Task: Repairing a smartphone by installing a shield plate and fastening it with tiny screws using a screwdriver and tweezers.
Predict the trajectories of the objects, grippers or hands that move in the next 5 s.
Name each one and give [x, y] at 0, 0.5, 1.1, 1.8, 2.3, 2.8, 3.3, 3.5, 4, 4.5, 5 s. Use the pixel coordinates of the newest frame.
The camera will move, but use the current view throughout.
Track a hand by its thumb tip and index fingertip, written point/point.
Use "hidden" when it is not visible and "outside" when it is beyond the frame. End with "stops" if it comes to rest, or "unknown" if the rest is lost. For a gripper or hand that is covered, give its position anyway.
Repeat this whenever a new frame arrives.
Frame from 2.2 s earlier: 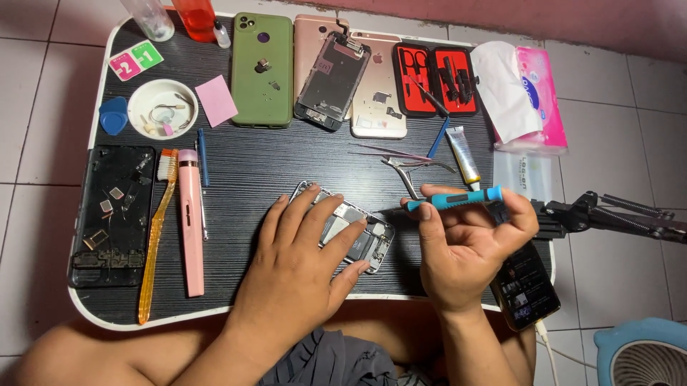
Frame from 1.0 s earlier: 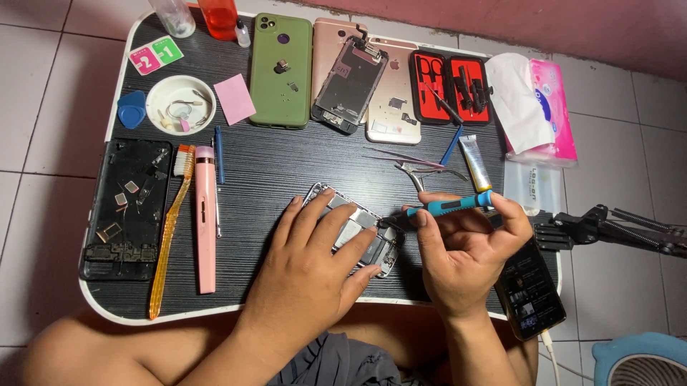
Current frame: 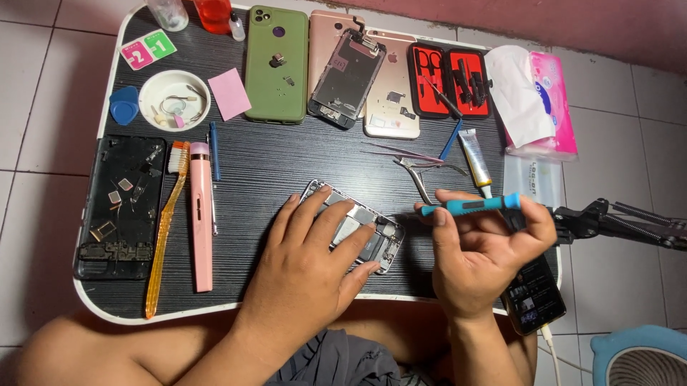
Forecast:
blue precision screwdriver: [462, 207] [465, 237] [458, 235] [442, 243] [436, 234] [406, 238] [406, 236] [408, 237] [408, 228] [468, 232] [459, 219]
opened smartphone with exposed battery: [351, 226] [350, 244] [349, 244] [348, 242] [346, 243] [343, 244] [344, 244] [344, 245] [343, 244] [341, 248] [356, 242]
left hand: [377, 263]/[370, 230] [379, 272]/[360, 222] [379, 272]/[358, 221] [378, 272]/[355, 220] [373, 276]/[353, 223] [373, 278]/[349, 228] [371, 276]/[349, 226] [375, 276]/[351, 225] [372, 276]/[349, 225] [364, 278]/[348, 228] [290, 130]/[281, 94]
right hand: [445, 212]/[510, 206] [446, 244]/[513, 243] [439, 242]/[502, 242] [418, 249]/[474, 258] [424, 242]/[477, 232] [417, 246]/[446, 252] [407, 239]/[462, 241] [413, 239]/[451, 242] [434, 225]/[441, 229] [459, 248]/[471, 224] [464, 226]/[462, 210]

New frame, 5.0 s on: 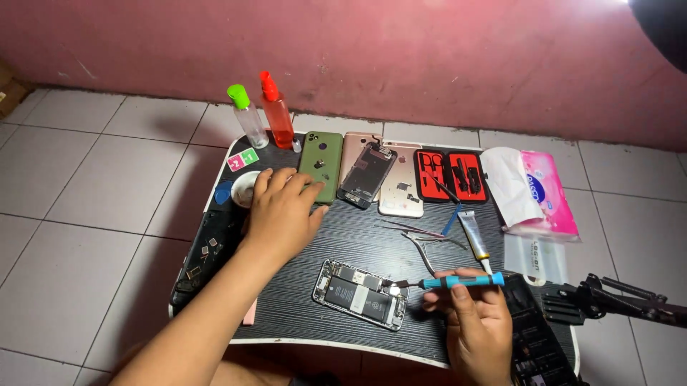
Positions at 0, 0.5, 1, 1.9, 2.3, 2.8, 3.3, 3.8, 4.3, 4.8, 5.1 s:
blue precision screwdriver: [453, 282] [457, 281] [480, 286] [488, 337] [477, 320] [464, 290] [457, 267] [455, 265] [429, 244] [445, 268] [420, 270]
left hand: [325, 209]/[321, 185] [320, 188]/[323, 177] [387, 298]/[382, 295] [404, 327]/[396, 322] [396, 318]/[392, 313] [388, 291]/[389, 291] [390, 273]/[379, 249] [358, 298]/[337, 258] [380, 341]/[348, 266] [383, 360]/[355, 271] [383, 361]/[355, 270]
right hand: [457, 288]/[457, 275] [461, 286]/[458, 273] [460, 296]/[543, 270] [452, 336]/[572, 357] [445, 321]/[549, 323] [442, 295]/[521, 282] [443, 269]/[513, 261] [437, 268]/[504, 259] [412, 251]/[468, 230] [428, 277]/[483, 256] [408, 283]/[445, 261]

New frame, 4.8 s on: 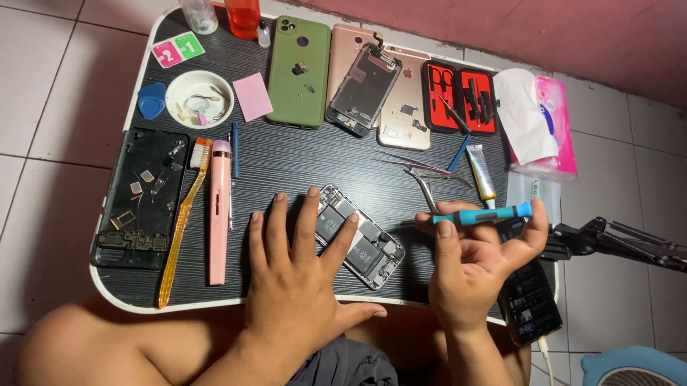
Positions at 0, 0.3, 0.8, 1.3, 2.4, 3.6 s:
blue precision screwdriver: [472, 217] [447, 221] [479, 216] [469, 236] [492, 227] [434, 235]
opened smartphone with exposed battery: [356, 236] [356, 237] [355, 237] [355, 236] [361, 239] [347, 246]
left hand: [383, 313]/[356, 218] [382, 314]/[356, 217] [378, 310]/[361, 219] [376, 311]/[361, 223] [399, 283]/[394, 240] [383, 309]/[381, 251]
right hand: [448, 225]/[526, 205] [425, 234]/[490, 212] [456, 222]/[534, 206] [447, 243]/[524, 225] [474, 233]/[547, 216] [414, 243]/[476, 233]

